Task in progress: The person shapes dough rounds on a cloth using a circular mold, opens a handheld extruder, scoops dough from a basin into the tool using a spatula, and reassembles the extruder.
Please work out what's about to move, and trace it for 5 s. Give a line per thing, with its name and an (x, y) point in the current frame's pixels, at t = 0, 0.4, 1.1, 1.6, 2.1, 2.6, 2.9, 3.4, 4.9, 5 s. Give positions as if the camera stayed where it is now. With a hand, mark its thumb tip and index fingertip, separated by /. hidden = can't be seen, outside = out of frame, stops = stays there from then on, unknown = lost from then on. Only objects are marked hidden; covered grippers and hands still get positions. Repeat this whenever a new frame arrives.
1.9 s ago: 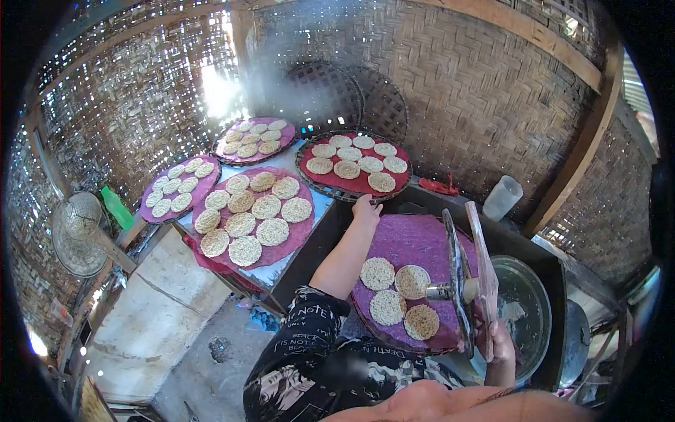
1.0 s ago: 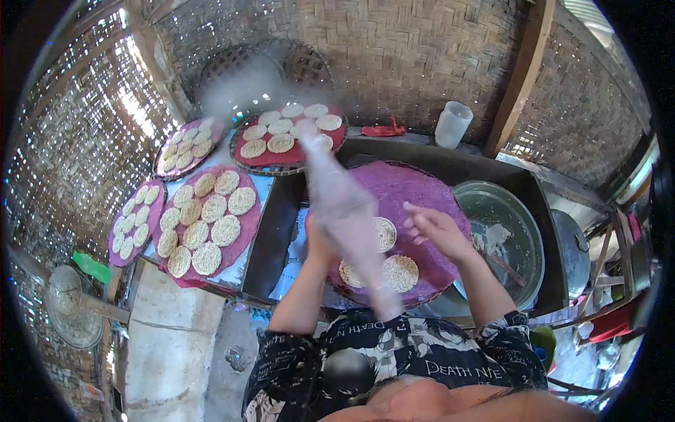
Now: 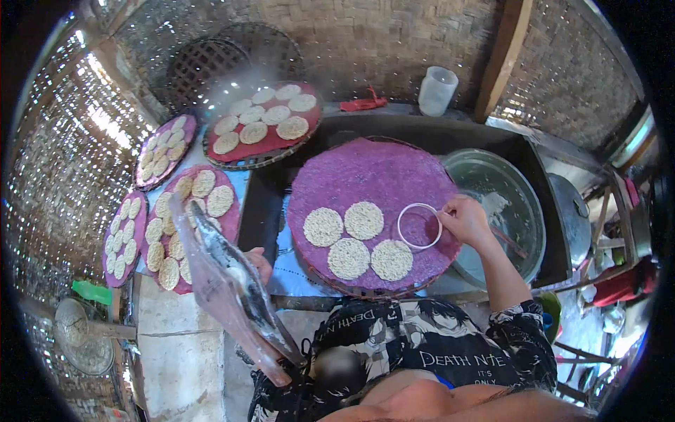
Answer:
wooden extruder body with metal barrel: (241, 280) (255, 274) (259, 292) (346, 244) (376, 262) (361, 264) (359, 250) (365, 274) (371, 258) (371, 258)
wooden extruder plunger with white piston: (219, 290) (229, 282) (232, 297) (375, 230) (401, 245) (375, 247) (376, 236) (379, 260) (385, 244) (385, 245)
white ring mold: (420, 226) (432, 242) (373, 268) stops
left hand: (260, 264)/(247, 260) (275, 258)/(260, 254) (276, 270)/(265, 262) (356, 247)/(342, 228) (278, 183)/(318, 176) (269, 192)/(297, 185) (275, 182)/(300, 176) (277, 202)/(303, 205) (281, 185)/(309, 189) (280, 186)/(309, 190)
right hand: (441, 215)/(446, 216) (454, 230)/(462, 228) (454, 238)/(447, 235) (424, 283)/(398, 287) (434, 243)/(415, 273) (409, 250)/(407, 279) (407, 243)/(415, 258) (410, 271)/(419, 282) (418, 251)/(424, 269) (419, 252)/(426, 269)

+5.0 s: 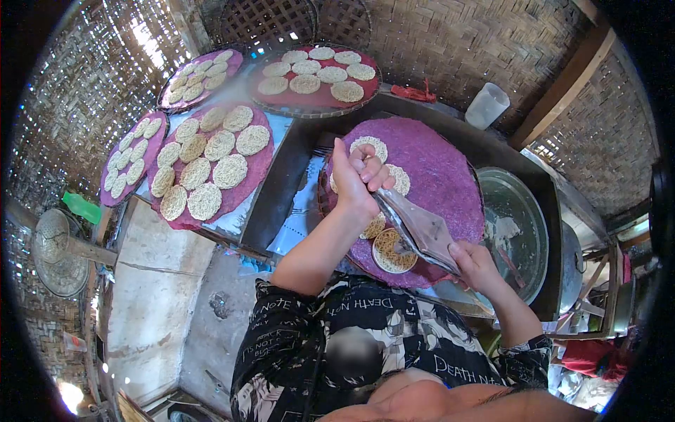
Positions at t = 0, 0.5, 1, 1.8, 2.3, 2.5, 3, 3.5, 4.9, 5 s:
wooden extruder body with metal barrel: (409, 238) (417, 227) (413, 227) (339, 224) (305, 232) (305, 232) (304, 225) (305, 224) stops
wooden extruder plunger with white piston: (426, 229) (438, 222) (437, 225) (354, 222) (285, 245) (284, 246) (288, 246) stops
left hand: (338, 139)/(370, 152) (391, 186)/(405, 196) (389, 226)/(402, 237) (364, 228)/(362, 206) (321, 235)/(308, 214) (313, 232)/(299, 206) (324, 241)/(304, 207) (323, 236)/(311, 231) (310, 235)/(304, 214) (309, 235)/(303, 214)
right hand: (453, 246)/(450, 265) (469, 252)/(456, 265) (469, 253)/(459, 268) (425, 250)/(414, 243) (415, 249)/(409, 244) (410, 257)/(407, 249) (394, 274)/(392, 263) (398, 262)/(401, 254) (417, 262)/(410, 256) (424, 256)/(419, 249)

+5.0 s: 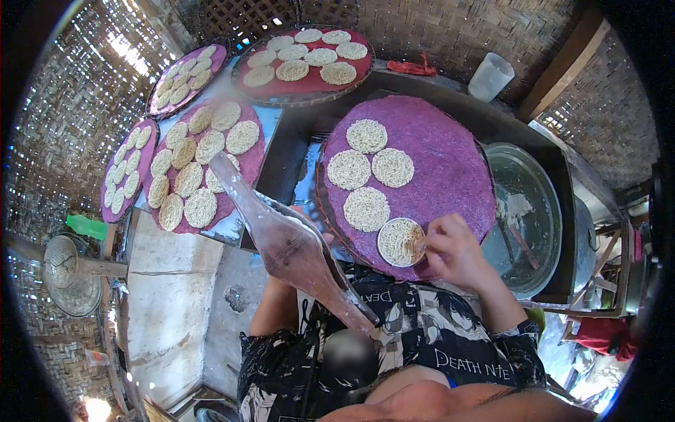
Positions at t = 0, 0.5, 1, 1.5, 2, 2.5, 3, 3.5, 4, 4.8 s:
wooden extruder body with metal barrel: (308, 227) (310, 232) (309, 228) (311, 230) (314, 230) (494, 165) (534, 242) (563, 240) (527, 257) (529, 268)
wooden extruder plunger with white piston: (289, 250) (290, 250) (288, 248) (289, 246) (293, 247) (559, 189) (603, 294) (596, 230) (553, 236) (553, 242)
white ring mold: (401, 242) (401, 242) (418, 217) (422, 200) stops
wooden spatula: (521, 245) (521, 245) (521, 245) (521, 245) (521, 245) (521, 245) (521, 245) (521, 245) (521, 224) (516, 220)
left hand: (308, 236)/(299, 213) (320, 239)/(303, 215) (314, 237)/(302, 214) (330, 238)/(310, 218) (318, 240)/(308, 218) (481, 198)/(481, 182) (516, 255)/(520, 244) (576, 241)/(576, 221) (539, 247)/(541, 231) (539, 263)/(541, 248)
right hand: (431, 251)/(426, 244) (429, 235)/(435, 234) (445, 216)/(449, 215) (446, 201)/(452, 203) (449, 201)/(457, 203) (537, 190)/(591, 142) (615, 269)/(629, 248) (571, 240)/(569, 221) (519, 236)/(520, 231) (510, 234)/(512, 232)

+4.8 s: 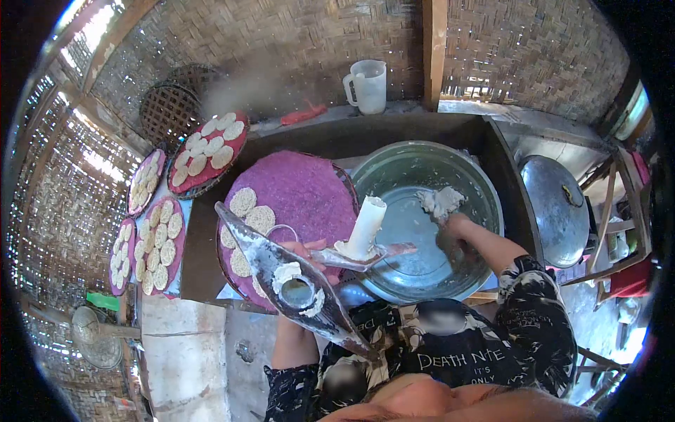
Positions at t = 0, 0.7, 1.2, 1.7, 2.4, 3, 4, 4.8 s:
wooden extruder body with metal barrel: (295, 290) (295, 289) (308, 290) (317, 296) (318, 296) (308, 277) (411, 213) (395, 207)
wooden extruder plunger with white piston: (359, 253) (356, 255) (366, 260) (374, 266) (373, 266) (355, 270) hidden hidden
wooden spatula: (441, 218) (455, 226) (468, 213) (463, 213) (462, 213) (462, 219) (468, 197) (472, 195)
left hand: (337, 282)/(315, 268) (329, 272)/(307, 261) (343, 273)/(320, 257) (341, 272)/(329, 265) (343, 274)/(331, 266) (324, 264)/(319, 249) (424, 220)/(409, 196) (406, 211)/(398, 193)
right hand: (443, 235)/(448, 231) (465, 233)/(467, 233) (479, 220)/(482, 219) (472, 222)/(473, 221) (471, 224)/(472, 222) (480, 229)/(477, 222) (480, 205)/(471, 189) (497, 203)/(489, 192)

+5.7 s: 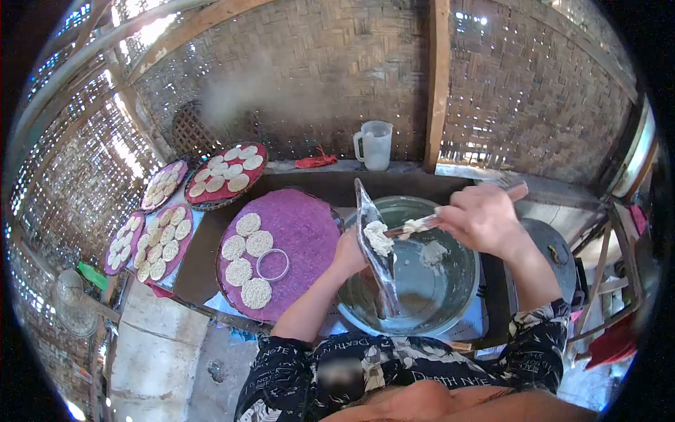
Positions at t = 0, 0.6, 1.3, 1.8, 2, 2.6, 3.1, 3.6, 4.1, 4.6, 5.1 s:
wooden extruder body with metal barrel: (374, 243) (361, 237) (375, 240) (364, 237) (381, 230) (359, 228) (320, 221) (297, 268) (305, 289) (286, 284) (220, 263)
wooden extruder plunger with white piston: (382, 295) (383, 276) (376, 288) (368, 274) (380, 270) (377, 273) (362, 265) (380, 283) (324, 289) (286, 275) (235, 234)
wooden spatula: (435, 220) (425, 213) (439, 226) (435, 211) (400, 201) (412, 247) (422, 230) hidden hidden hidden (409, 289)
left hand: (380, 242)/(376, 230) (368, 232)/(370, 222) (384, 242)/(374, 227) (370, 232)/(367, 221) (383, 235)/(374, 219) (366, 227)/(366, 218) (341, 231)/(337, 224) (321, 273)/(314, 238) (323, 312)/(316, 290) (311, 303)/(304, 279) (173, 227)/(181, 174)
right hand: (447, 225)/(453, 219) (442, 225)/(452, 218) (458, 232)/(466, 227) (452, 223)/(454, 216) (419, 224)/(417, 218) (421, 258)/(425, 249) (434, 247)/(436, 245) (421, 257)/(359, 273) (336, 325)/(320, 280) (302, 318)/(298, 261) (280, 244)/(273, 273)

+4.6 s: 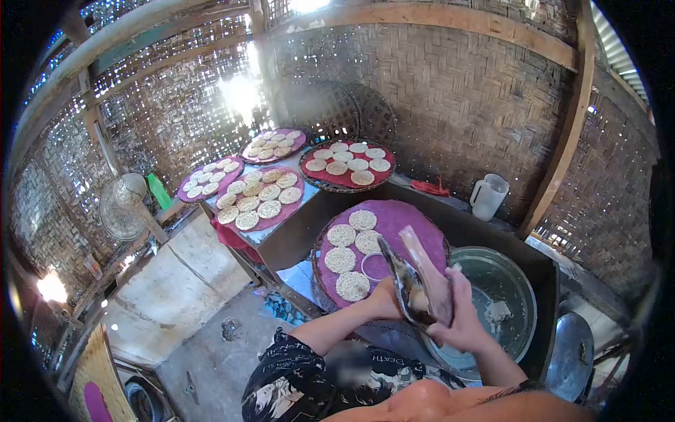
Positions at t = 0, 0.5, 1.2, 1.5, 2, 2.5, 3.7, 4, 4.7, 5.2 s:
wooden extruder body with metal barrel: (407, 289) (377, 250) (378, 254) (370, 242) (379, 253) (379, 253) (321, 262) (320, 255) (319, 265) (323, 261)
wooden extruder plunger with white piston: (432, 283) (411, 231) (395, 239) (381, 229) (391, 242) (390, 245) (302, 247) (303, 241) (300, 250) (306, 247)
white ring mold: (377, 267) (377, 267) (377, 267) (377, 267) (377, 267) (377, 267) (377, 267) (377, 267) (387, 270) (385, 294)
left hand: (423, 313)/(425, 291) (350, 197)/(373, 152) (338, 194)/(356, 201) (329, 184)/(344, 193) (342, 200)/(354, 212) (339, 198)/(354, 212) (318, 250)/(314, 238) (307, 237)/(317, 235) (324, 259)/(314, 246) (330, 257)/(325, 243)
right hand: (427, 324)/(449, 274) (450, 256)/(403, 276) (414, 246)/(408, 274) (398, 241)/(396, 262) (406, 253)/(411, 273) (402, 259)/(410, 273) (380, 272)/(381, 249) (396, 255)/(400, 254) (406, 265)/(410, 266) (404, 287)/(410, 288)

